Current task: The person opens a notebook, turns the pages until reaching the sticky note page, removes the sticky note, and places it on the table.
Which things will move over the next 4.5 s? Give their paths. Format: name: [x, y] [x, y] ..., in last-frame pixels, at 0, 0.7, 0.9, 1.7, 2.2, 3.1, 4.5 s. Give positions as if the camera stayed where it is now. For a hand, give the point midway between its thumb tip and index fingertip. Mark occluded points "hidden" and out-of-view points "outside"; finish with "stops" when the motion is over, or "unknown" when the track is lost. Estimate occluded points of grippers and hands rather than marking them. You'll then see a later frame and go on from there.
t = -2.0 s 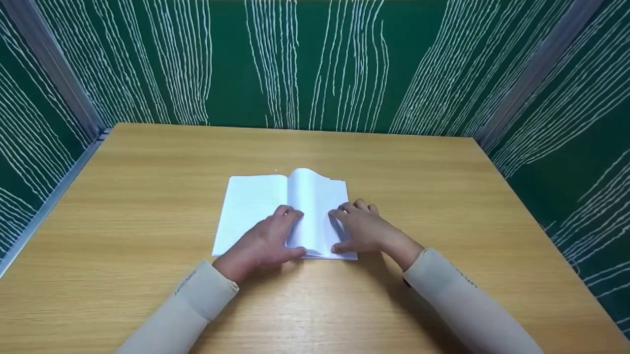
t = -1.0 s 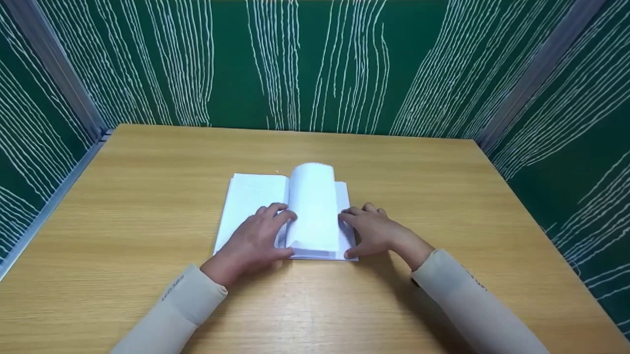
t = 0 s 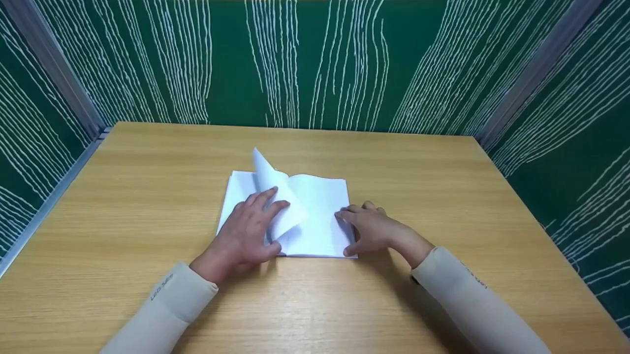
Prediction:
left hand: [298, 222] [287, 218] [285, 219] [300, 228] [310, 231] [320, 231] [313, 230]

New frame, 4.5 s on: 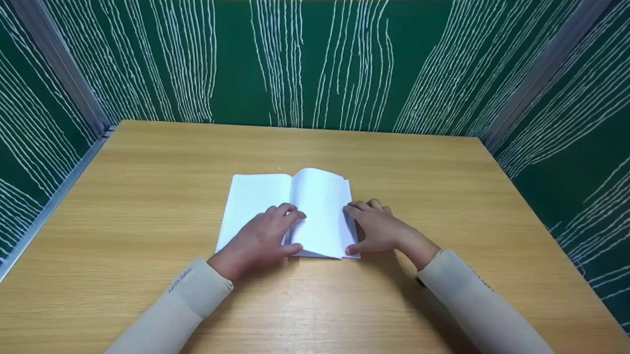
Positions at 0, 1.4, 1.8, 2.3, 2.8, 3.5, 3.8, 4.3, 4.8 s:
left hand: [316, 230] [301, 233] [294, 224] [297, 223] [325, 229] [327, 229] [320, 218] [300, 215] [300, 228]
right hand: [356, 228] [359, 231] [359, 231] [357, 230] [348, 229] [354, 228] [357, 229] [353, 228] [330, 212]

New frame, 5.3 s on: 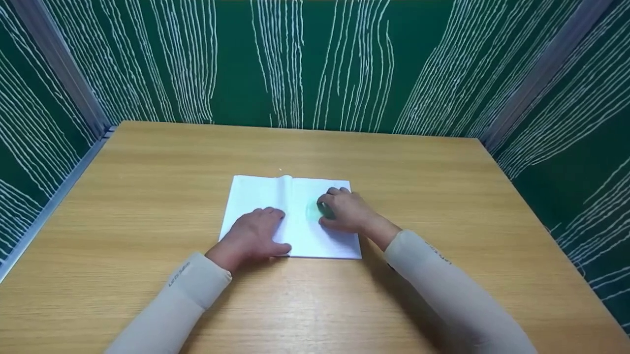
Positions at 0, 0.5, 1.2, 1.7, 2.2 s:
light green sticky note: [320, 210] [318, 208] [326, 196] [345, 178] [379, 194]
right hand: [331, 210] [333, 206] [346, 190] [366, 178] [394, 191]

